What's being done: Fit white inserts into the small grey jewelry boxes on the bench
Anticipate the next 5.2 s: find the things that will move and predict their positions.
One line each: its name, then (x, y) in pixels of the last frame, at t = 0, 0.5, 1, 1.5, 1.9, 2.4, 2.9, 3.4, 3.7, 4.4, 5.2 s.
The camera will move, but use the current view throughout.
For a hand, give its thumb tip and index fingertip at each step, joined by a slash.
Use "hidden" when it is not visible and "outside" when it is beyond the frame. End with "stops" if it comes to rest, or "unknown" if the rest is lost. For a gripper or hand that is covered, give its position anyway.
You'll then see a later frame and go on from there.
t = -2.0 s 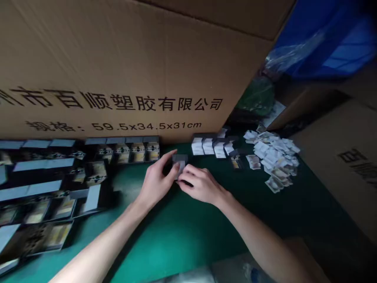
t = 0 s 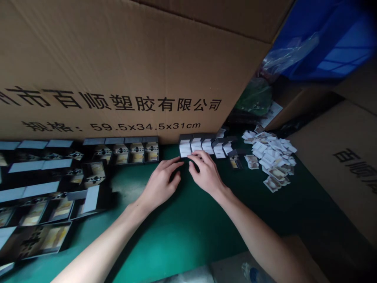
small grey jewelry box: (235, 160) (235, 160) (235, 160) (235, 160) (235, 160) (235, 160) (235, 160) (218, 178) (198, 188) (192, 189) (185, 180)
white jewelry box base insert: (252, 161) (252, 161) (252, 161) (252, 161) (252, 161) (252, 161) (252, 161) (252, 161) (252, 161) (253, 160) (238, 143)
left hand: (180, 172)/(184, 164) (180, 173)/(185, 165) (181, 173)/(186, 165) (181, 173)/(185, 166) (180, 172)/(185, 166) (179, 172)/(183, 166) (178, 172)/(183, 165) (186, 173)/(188, 168) (192, 183)/(194, 175) (190, 183)/(192, 175) (188, 173)/(186, 169)
right hand: (192, 162)/(185, 157) (191, 161)/(190, 149) stops

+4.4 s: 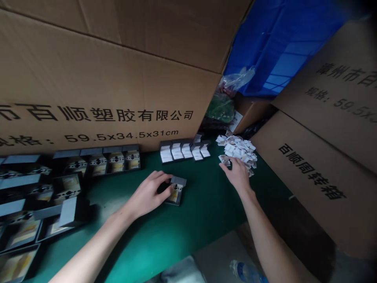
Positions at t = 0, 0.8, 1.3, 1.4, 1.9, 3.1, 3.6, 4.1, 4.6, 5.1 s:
small grey jewelry box: (175, 191) (167, 184) stops
white jewelry box base insert: (225, 160) (214, 147) stops
left hand: (173, 186)/(174, 179) (170, 176)/(169, 174) stops
right hand: (223, 165)/(226, 160) (224, 148)/(223, 147) (230, 155)/(228, 151) (232, 154)/(230, 150) (235, 154)/(234, 148) (253, 164)/(251, 159) (242, 167)/(243, 163) (247, 164)/(246, 162) (248, 160)/(246, 158) (243, 160)/(241, 161)

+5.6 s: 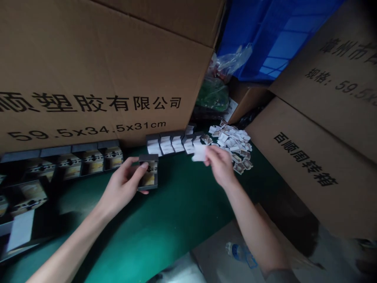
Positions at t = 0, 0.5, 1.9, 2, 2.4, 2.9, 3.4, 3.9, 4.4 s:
small grey jewelry box: (147, 173) (144, 168) (146, 170) (146, 170) (147, 168) (155, 169) (156, 172) stops
white jewelry box lid insert: (200, 153) (151, 170) (145, 171) (145, 170) (144, 169) (150, 172) (151, 175) stops
left hand: (150, 165)/(148, 164) (138, 164)/(143, 157) (149, 171)/(148, 156) (148, 172)/(147, 156) (142, 174)/(147, 156) (147, 177)/(152, 158) (145, 179)/(154, 160) (147, 177)/(154, 164) (144, 178)/(153, 167)
right hand: (207, 148)/(204, 154) (158, 166)/(157, 172) (154, 172)/(152, 173) (154, 172)/(152, 174) (149, 179)/(157, 163) (154, 172)/(152, 157) (158, 171)/(150, 157) (160, 174)/(149, 160) (160, 174)/(148, 163)

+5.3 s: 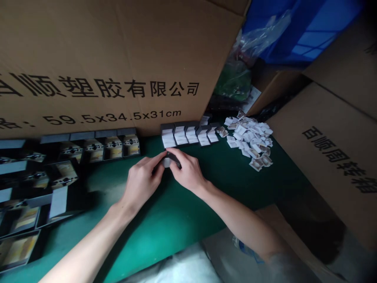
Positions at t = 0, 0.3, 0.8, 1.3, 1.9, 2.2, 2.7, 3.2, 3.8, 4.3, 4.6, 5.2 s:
right hand: (173, 160)/(165, 150) (173, 161)/(165, 152) (174, 162)/(163, 150) (173, 163)/(162, 150) (173, 163)/(161, 151) (174, 164)/(161, 151) (173, 162)/(164, 147) (174, 160)/(164, 148) (172, 160)/(164, 148) (168, 163)/(167, 143) (174, 162)/(169, 146) (225, 135)/(223, 130)

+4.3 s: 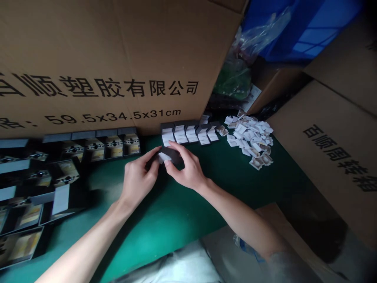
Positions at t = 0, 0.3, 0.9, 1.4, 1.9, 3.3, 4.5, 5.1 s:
small grey jewelry box: (168, 157) (167, 157) (165, 160) (166, 159) (162, 154) (146, 150) (144, 149) (147, 147)
white jewelry box base insert: (221, 130) (221, 130) (221, 130) (222, 132) (231, 131) (165, 162) (168, 172) (173, 171)
white jewelry box lid insert: (164, 157) (162, 157) (161, 158) (163, 158) (162, 151) (147, 147) (145, 147) (147, 144)
left hand: (157, 159)/(160, 149) (159, 158)/(160, 150) (159, 158)/(159, 154) (160, 158)/(161, 150) (160, 154)/(160, 150) (139, 144)/(148, 144) (140, 145)/(141, 145) (137, 145)/(146, 145)
right hand: (167, 162)/(167, 142) (173, 161)/(169, 145) (225, 134)/(223, 129) (223, 135)/(221, 130) (231, 129)/(233, 121) (171, 161)/(171, 159) (166, 168)/(169, 172) (175, 178)/(175, 175)

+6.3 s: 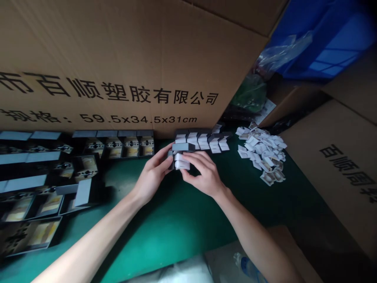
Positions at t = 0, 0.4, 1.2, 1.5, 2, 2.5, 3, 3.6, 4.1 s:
left hand: (174, 155)/(175, 143) (176, 157)/(176, 145) (176, 157)/(179, 149) (177, 161)/(177, 146) (180, 166)/(176, 143) (174, 157)/(175, 143) (175, 159)/(176, 143) (175, 157)/(171, 140) (178, 163)/(175, 141)

